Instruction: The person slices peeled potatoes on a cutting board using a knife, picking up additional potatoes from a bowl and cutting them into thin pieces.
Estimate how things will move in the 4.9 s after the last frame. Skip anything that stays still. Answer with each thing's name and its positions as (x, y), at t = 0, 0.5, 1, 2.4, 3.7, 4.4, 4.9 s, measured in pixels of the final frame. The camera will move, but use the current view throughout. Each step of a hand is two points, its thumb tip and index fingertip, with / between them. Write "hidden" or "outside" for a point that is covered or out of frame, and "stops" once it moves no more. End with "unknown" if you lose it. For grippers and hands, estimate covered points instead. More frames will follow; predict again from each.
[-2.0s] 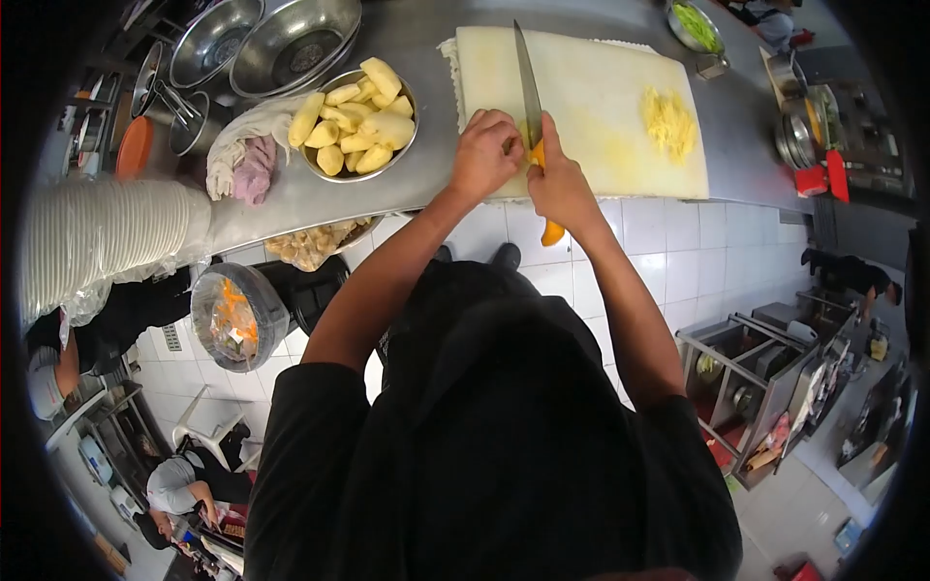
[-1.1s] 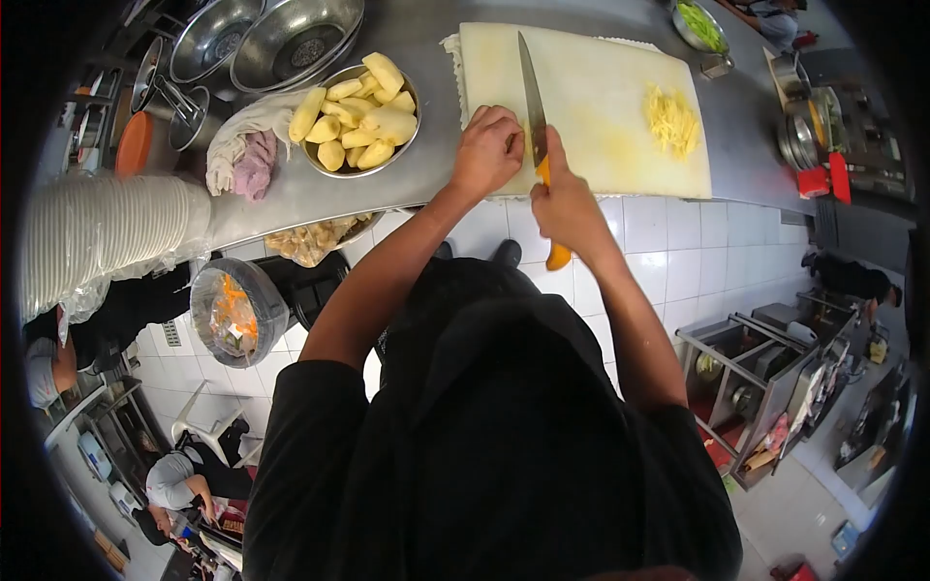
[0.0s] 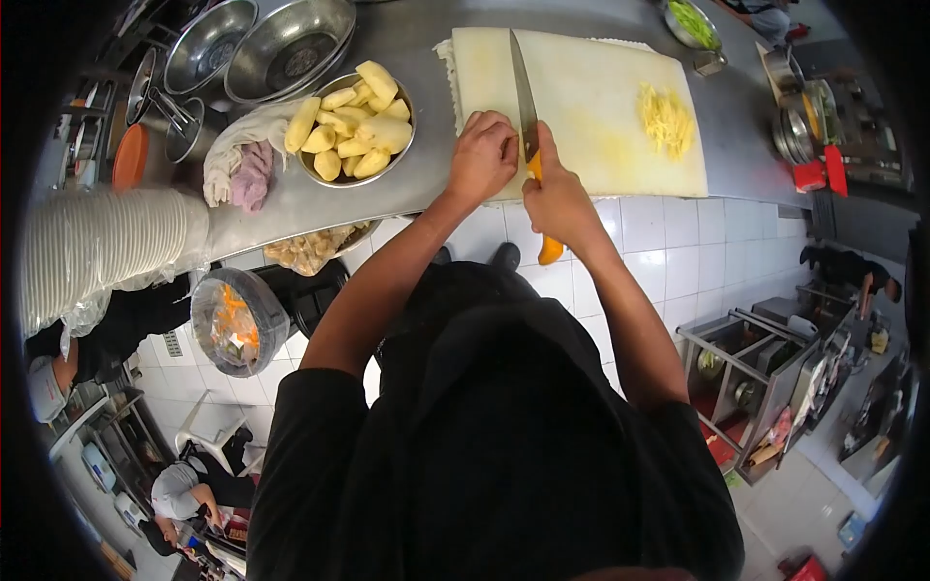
chef's knife with orange handle: (530, 137) (525, 129) (528, 146) (530, 144) (533, 172) (655, 144) (660, 152)
stack of thin potato slices: (522, 145) (520, 146) (522, 154) (520, 150) (543, 151) (659, 148) (657, 126)
left hand: (509, 141)/(512, 139) (510, 141)/(514, 139) (511, 140)/(512, 139) (509, 134)/(510, 131) (467, 175)/(465, 166) (585, 169)/(580, 155) (670, 145)/(665, 137)
right hand: (533, 183)/(546, 128) (526, 177)/(543, 123) (533, 192)/(544, 133) (532, 193)/(548, 135) (537, 221)/(547, 186) (653, 196)/(666, 174) (658, 205)/(666, 189)

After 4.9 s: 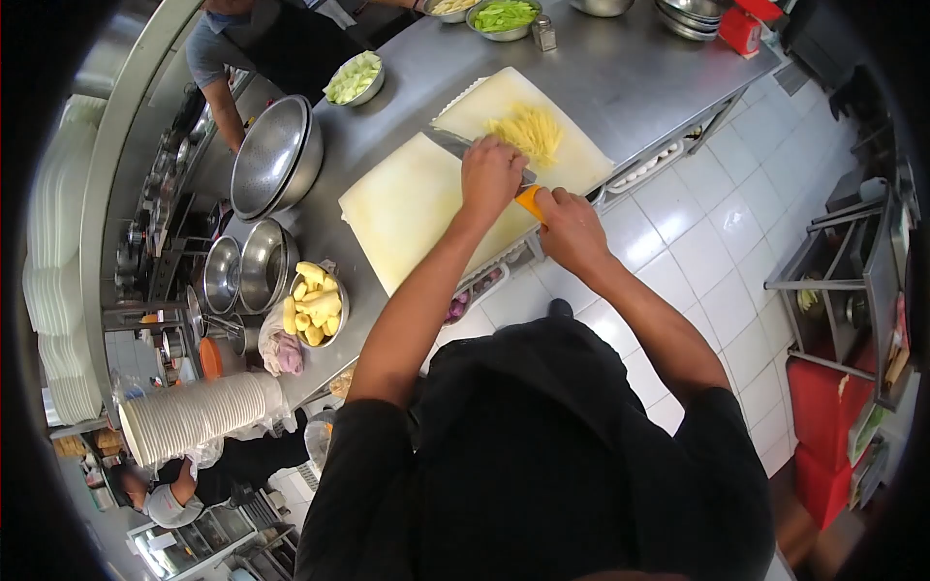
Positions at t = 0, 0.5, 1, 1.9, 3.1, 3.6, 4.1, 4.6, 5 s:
chef's knife with orange handle: (511, 177) (512, 174) (519, 175) (510, 186) (457, 222) (443, 234) (436, 242) stops
left hand: (523, 159)/(517, 155) (504, 186)/(488, 172) (528, 126)/(522, 117) (525, 128)/(537, 114) (325, 345)/(306, 339) (286, 331)/(272, 323) (305, 325)/(289, 315) (338, 308)/(321, 288) (334, 325)/(304, 311)
right hand: (550, 223)/(544, 204) (552, 225)/(549, 205) (555, 218)/(552, 200) (537, 220)/(536, 198) (481, 265)/(479, 230) (474, 280)/(462, 243) (463, 286)/(454, 242) (466, 290)/(458, 247) (465, 282)/(459, 243)

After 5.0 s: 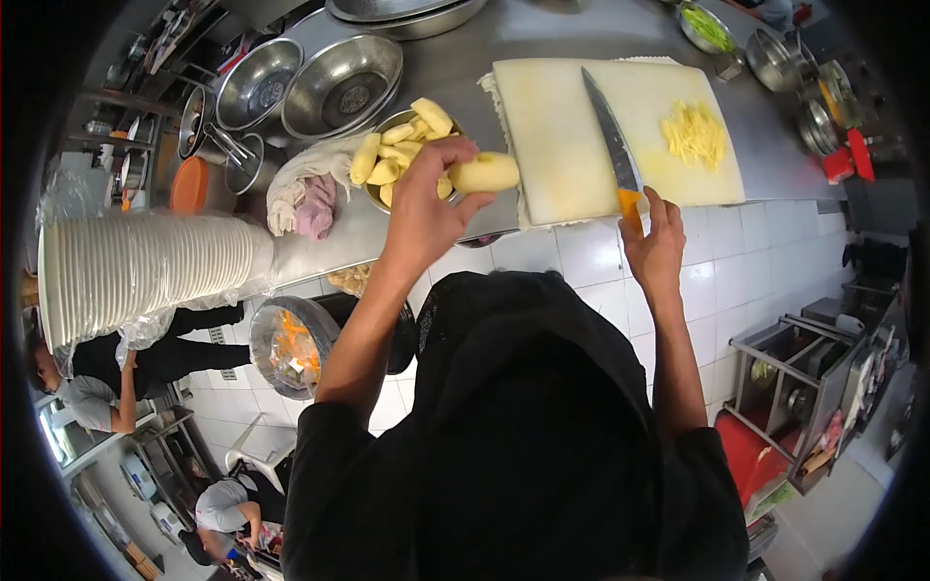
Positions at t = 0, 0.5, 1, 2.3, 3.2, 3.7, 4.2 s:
chef's knife with orange handle: (625, 170) (633, 173) (636, 175) (660, 203) (664, 237) (673, 248) (677, 259)
thick peeled potato: (484, 173) (574, 188) (575, 173) stops
left hand: (493, 196)/(469, 157) (575, 203)/(571, 170) (551, 169)/(544, 140) (581, 184)/(578, 173) (584, 182)/(582, 173) (589, 176)/(587, 167) (588, 177)/(588, 166)
right hand: (627, 223)/(647, 188) (638, 229)/(653, 194) (645, 234)/(655, 203) (657, 223)/(655, 211) (664, 262)/(667, 252) (681, 285)/(685, 279) (684, 300)/(684, 281)

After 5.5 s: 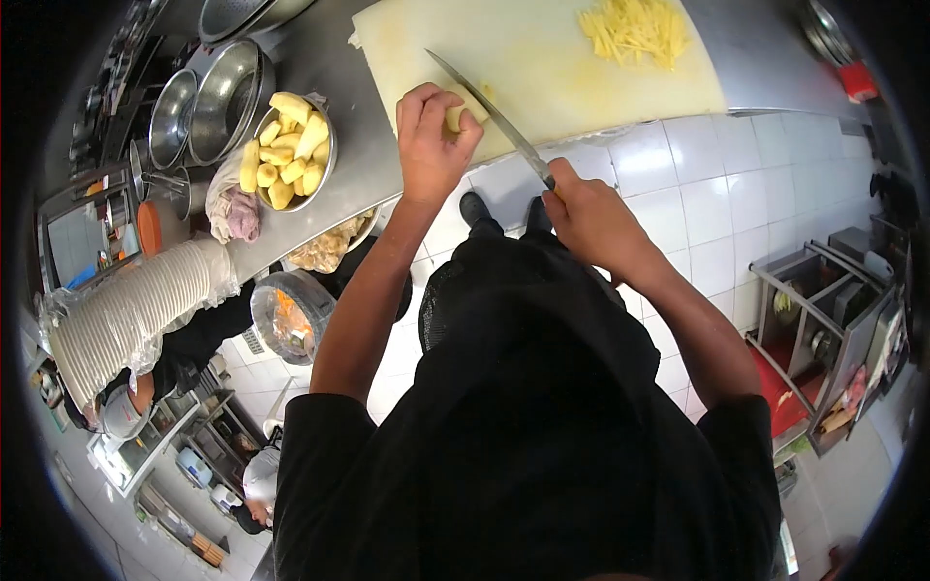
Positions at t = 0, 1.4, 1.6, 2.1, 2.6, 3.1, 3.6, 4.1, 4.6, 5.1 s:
chef's knife with orange handle: (530, 155) (571, 201) (568, 198) (541, 168) (542, 157) (565, 197) (560, 190) (542, 171) (523, 156) (578, 161)
thick peeled potato: (461, 113) (461, 114) (460, 113) (459, 111) (462, 110) (460, 111) (460, 110) (459, 109) (458, 112) (430, 107)
left hand: (463, 116)/(457, 102) (463, 117)/(457, 103) (463, 117)/(458, 102) (464, 118)/(458, 103) (460, 116)/(454, 102) (461, 115)/(455, 102) (461, 117)/(453, 102) (462, 119)/(456, 103) (468, 118)/(455, 101) (442, 115)/(431, 85)
right hand: (554, 196)/(563, 187) (605, 262)/(612, 243) (602, 258)/(612, 249) (567, 222)/(577, 210) (567, 210)/(576, 197) (596, 256)/(606, 244) (592, 251)/(600, 237) (573, 230)/(582, 220) (545, 201)/(556, 192) (588, 209)/(601, 195)

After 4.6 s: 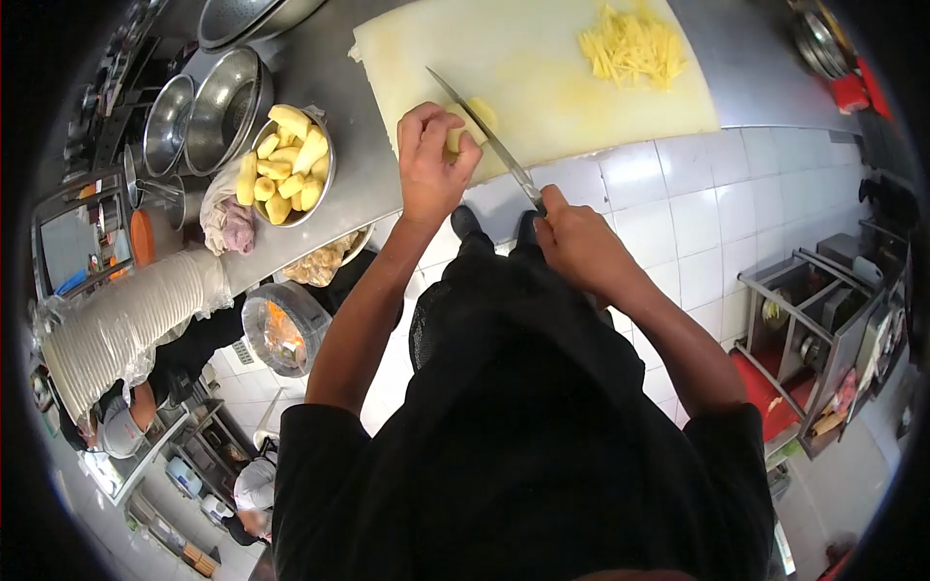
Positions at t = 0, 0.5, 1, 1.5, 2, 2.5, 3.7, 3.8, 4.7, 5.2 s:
chef's knife with orange handle: (522, 177) (576, 183) (607, 188) (605, 195) (606, 196) (614, 194) (556, 99) (571, 137) (548, 96) (550, 103)
thick peeled potato: (459, 132) (431, 126) (436, 109) stops
stack of thin potato slices: (484, 113) (484, 113) (484, 113) (480, 109) (486, 109) (541, 115) (545, 114) stops
left hand: (468, 138)/(456, 121) (442, 134)/(433, 104) (493, 157)/(492, 121) (503, 143)/(502, 119) (504, 149)/(504, 113) (542, 124)/(545, 113) (542, 116)/(544, 111) (541, 115)/(544, 112) (535, 115)/(541, 114) (533, 115)/(537, 113)
right hand: (543, 222)/(553, 213) (585, 231)/(597, 217) (619, 244)/(626, 212) (622, 268)/(627, 219) (620, 269)/(629, 221) (635, 263)/(643, 209) (577, 162)/(581, 102) (592, 205)/(596, 142) (566, 159)/(572, 97) (569, 165)/(571, 105)

